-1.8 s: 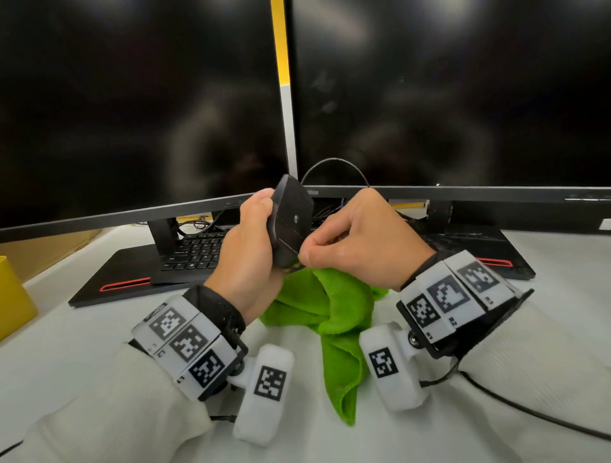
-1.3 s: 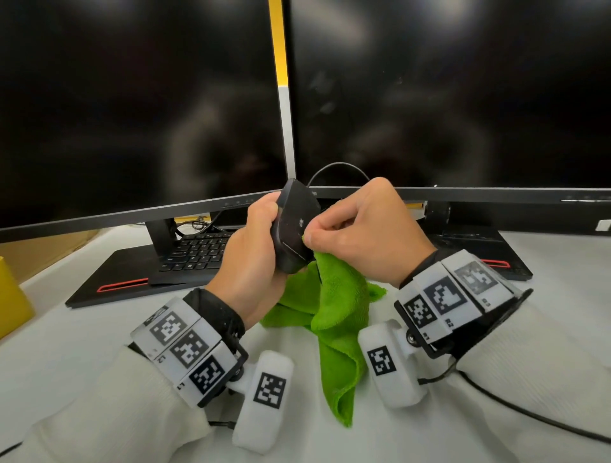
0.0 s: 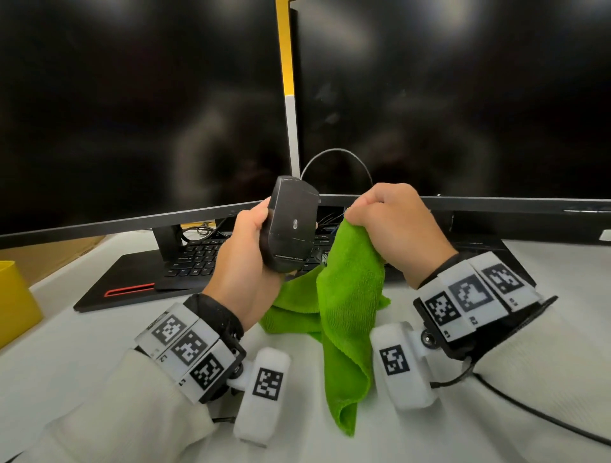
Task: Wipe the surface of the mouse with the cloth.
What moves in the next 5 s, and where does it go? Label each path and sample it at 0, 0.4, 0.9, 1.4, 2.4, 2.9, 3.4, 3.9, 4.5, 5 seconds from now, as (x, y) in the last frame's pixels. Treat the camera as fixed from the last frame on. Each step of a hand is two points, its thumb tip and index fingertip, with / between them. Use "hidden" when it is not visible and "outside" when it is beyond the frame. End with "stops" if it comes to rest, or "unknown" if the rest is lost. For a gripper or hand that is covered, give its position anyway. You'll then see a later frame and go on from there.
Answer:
black wired computer mouse: (289, 223) (283, 216) (294, 227) (293, 206) (294, 220) (286, 215) (292, 214) (291, 217) (302, 223) (279, 220)
green microfiber cloth: (342, 305) (328, 299) (324, 306) (315, 316) (317, 313) (316, 314) (318, 313) (322, 312) (325, 313) (328, 306)
left hand: (270, 207)/(290, 202) (260, 199)/(285, 192) (282, 194)/(304, 199) (270, 195)/(313, 208) (258, 195)/(315, 192) (250, 184)/(289, 167) (262, 187)/(303, 168) (257, 186)/(294, 164) (274, 190)/(311, 171) (249, 188)/(277, 166)
right hand: (348, 214)/(349, 222) (343, 225)/(321, 218) (309, 249)/(312, 232) (292, 250)/(277, 243) (317, 230)/(316, 231) (311, 247)/(303, 244) (306, 235)/(307, 242) (332, 235)/(319, 240) (323, 219)/(347, 237) (333, 215)/(339, 231)

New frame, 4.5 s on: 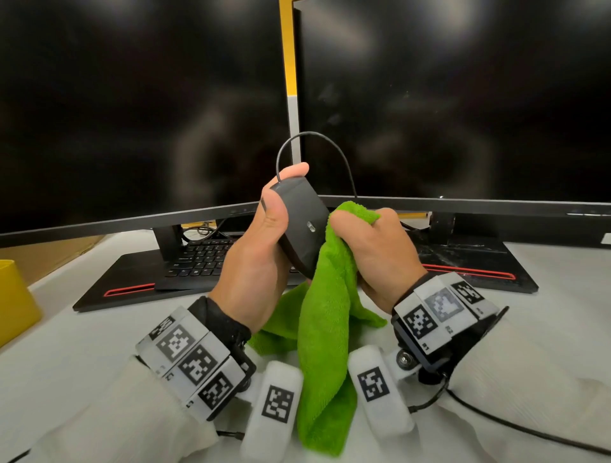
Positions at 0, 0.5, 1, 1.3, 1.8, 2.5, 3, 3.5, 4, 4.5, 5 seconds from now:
black wired computer mouse: (304, 224) (281, 221) (278, 227) (264, 234) (272, 240) (290, 252) (291, 264) (296, 259) (296, 266) (292, 254) (294, 254)
green microfiber cloth: (327, 315) (329, 308) (374, 264) (364, 277) (370, 286) (355, 286) (348, 296) (347, 300) (344, 299) (342, 292) (329, 295)
left hand: (276, 191)/(313, 172) (251, 189)/(279, 167) (238, 182)/(281, 181) (239, 189)/(289, 199) (239, 184)/(295, 206) (267, 185)/(311, 210) (279, 214)/(303, 207) (285, 220)/(310, 215) (302, 224)/(321, 219) (289, 196)/(306, 201) (286, 202)/(306, 202)
right hand: (325, 221)/(349, 239) (335, 216)/(340, 232) (366, 183)/(384, 201) (357, 211)/(373, 224) (365, 233)/(379, 237) (337, 203)/(333, 205) (300, 235)/(304, 210) (313, 233)/(315, 214) (296, 239)/(307, 217) (307, 226)/(312, 207) (299, 230)/(295, 216)

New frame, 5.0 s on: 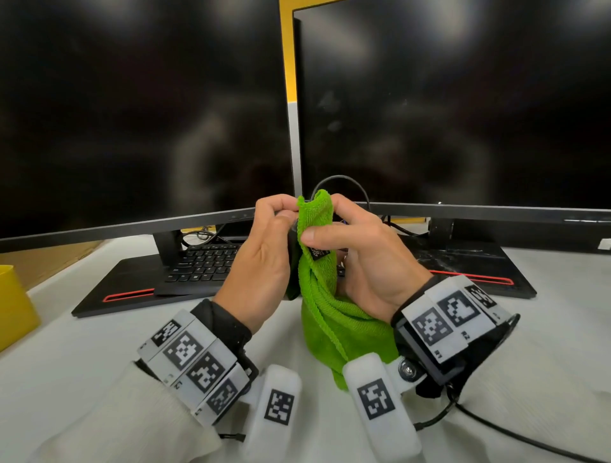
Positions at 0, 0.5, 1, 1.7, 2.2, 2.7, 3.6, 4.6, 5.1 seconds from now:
black wired computer mouse: (294, 260) (298, 256) (297, 254) (290, 264) (299, 257) (291, 267) (298, 259) (292, 281) (297, 261)
green microfiber cloth: (329, 301) (330, 298) (329, 294) (323, 297) (327, 296) (320, 296) (324, 295) (318, 297) (329, 297)
left hand: (286, 208)/(307, 209) (290, 207)/(313, 210) (288, 208)/(313, 209) (292, 200)/(316, 210) (293, 208)/(317, 211) (294, 198)/(318, 207) (294, 206)/(321, 209) (296, 211)/(324, 218) (292, 205)/(318, 207)
right hand: (300, 236)/(296, 222) (304, 228)/(294, 220) (311, 220)/(292, 223) (293, 235)/(279, 213) (312, 225)/(299, 217) (293, 236)/(278, 212) (313, 225)/(298, 218) (288, 241)/(278, 224) (321, 213)/(292, 212)

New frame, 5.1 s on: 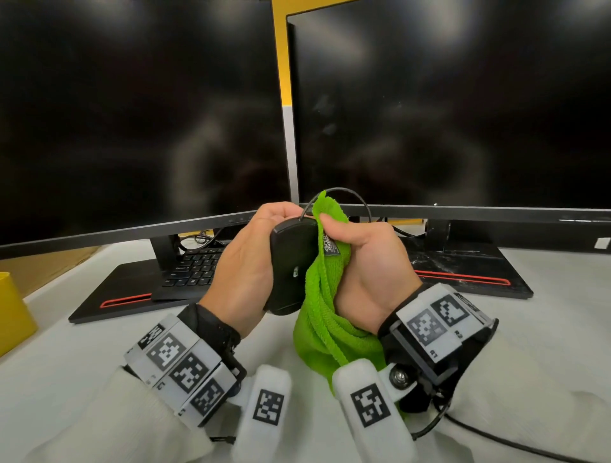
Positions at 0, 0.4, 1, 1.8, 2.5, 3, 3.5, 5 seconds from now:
black wired computer mouse: (292, 264) (288, 265) (282, 257) (287, 262) (286, 260) (295, 264) (317, 251) (326, 250)
green microfiber cloth: (325, 301) (323, 303) (331, 304) (335, 325) (336, 291) (335, 325) (327, 322) (298, 280)
left hand: (286, 209)/(313, 211) (296, 208)/(318, 209) (288, 213)/(316, 226) (275, 188)/(298, 222) (320, 270)/(303, 241) (309, 215)/(299, 226) (288, 221)/(300, 221) (273, 208)/(289, 229)
right hand: (315, 216)/(287, 215) (310, 214)/(280, 213) (334, 212)/(297, 216) (295, 240)/(307, 239) (314, 224)/(319, 226) (293, 243)/(289, 233) (317, 241)/(309, 217) (294, 257)/(277, 228)

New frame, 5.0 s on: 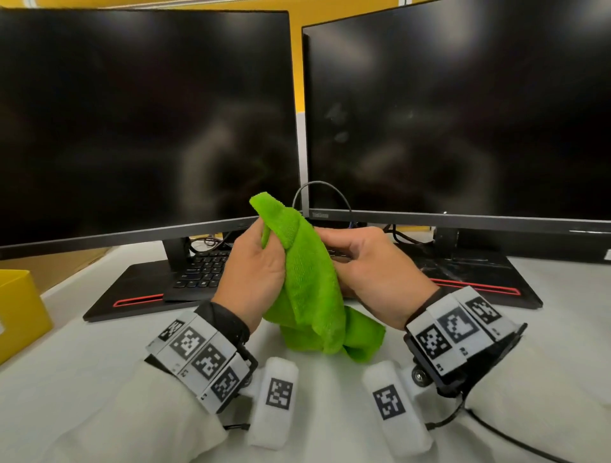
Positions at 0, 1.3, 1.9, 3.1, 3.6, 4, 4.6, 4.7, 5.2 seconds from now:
black wired computer mouse: (338, 256) hidden (356, 288) (519, 272) (393, 202) (323, 236) (338, 218) (348, 208) (322, 228)
green microfiber cloth: (310, 284) (297, 278) (296, 278) (262, 275) (293, 275) (302, 282) (289, 272) (287, 268) (287, 294)
left hand: (287, 213)/(301, 234) (277, 208)/(290, 227) (275, 235)/(283, 232) (222, 232)/(224, 244) (273, 220)/(297, 243) (306, 225)/(323, 243) (267, 213)/(298, 229) (248, 212)/(294, 230) (271, 214)/(259, 242)
right hand: (307, 262)/(291, 233) (310, 275)/(313, 265) (352, 301)/(350, 288) (526, 287)/(506, 269) (397, 198)/(397, 201) (324, 242)/(331, 230) (348, 221)/(349, 212) (358, 212)/(356, 204) (337, 230)/(317, 229)

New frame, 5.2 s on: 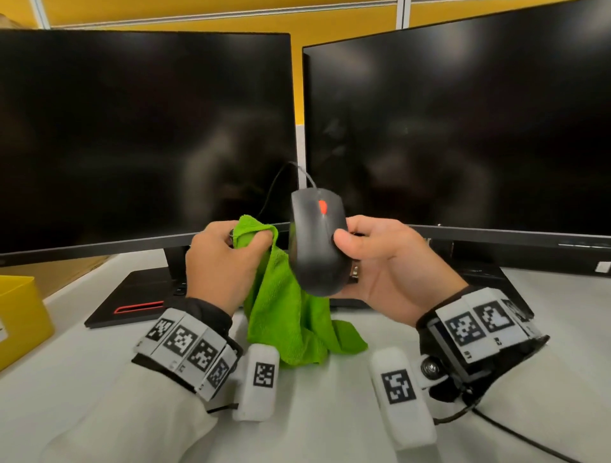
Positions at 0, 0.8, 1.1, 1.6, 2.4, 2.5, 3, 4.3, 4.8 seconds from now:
black wired computer mouse: (319, 241) (321, 232) (349, 219) (368, 215) (334, 240) (329, 243) (309, 258) hidden hidden
green microfiber cloth: (284, 304) (283, 306) (302, 285) (308, 294) (300, 290) (298, 287) (302, 303) (331, 297) (305, 282)
left hand: (269, 226)/(258, 253) (279, 217)/(270, 241) (290, 225)/(299, 234) (269, 224)/(312, 235) (297, 234)/(293, 237) (294, 233)/(298, 241) (278, 227)/(290, 248) (337, 249)/(342, 229) (301, 226)/(285, 277)
right hand: (332, 243)/(314, 241) (340, 230)/(297, 228) (364, 217)/(335, 205) (376, 214)/(362, 202) (314, 275)/(299, 267) (321, 258)/(318, 246) (325, 240)/(320, 248) (340, 250)/(339, 247) (315, 245)/(314, 248)

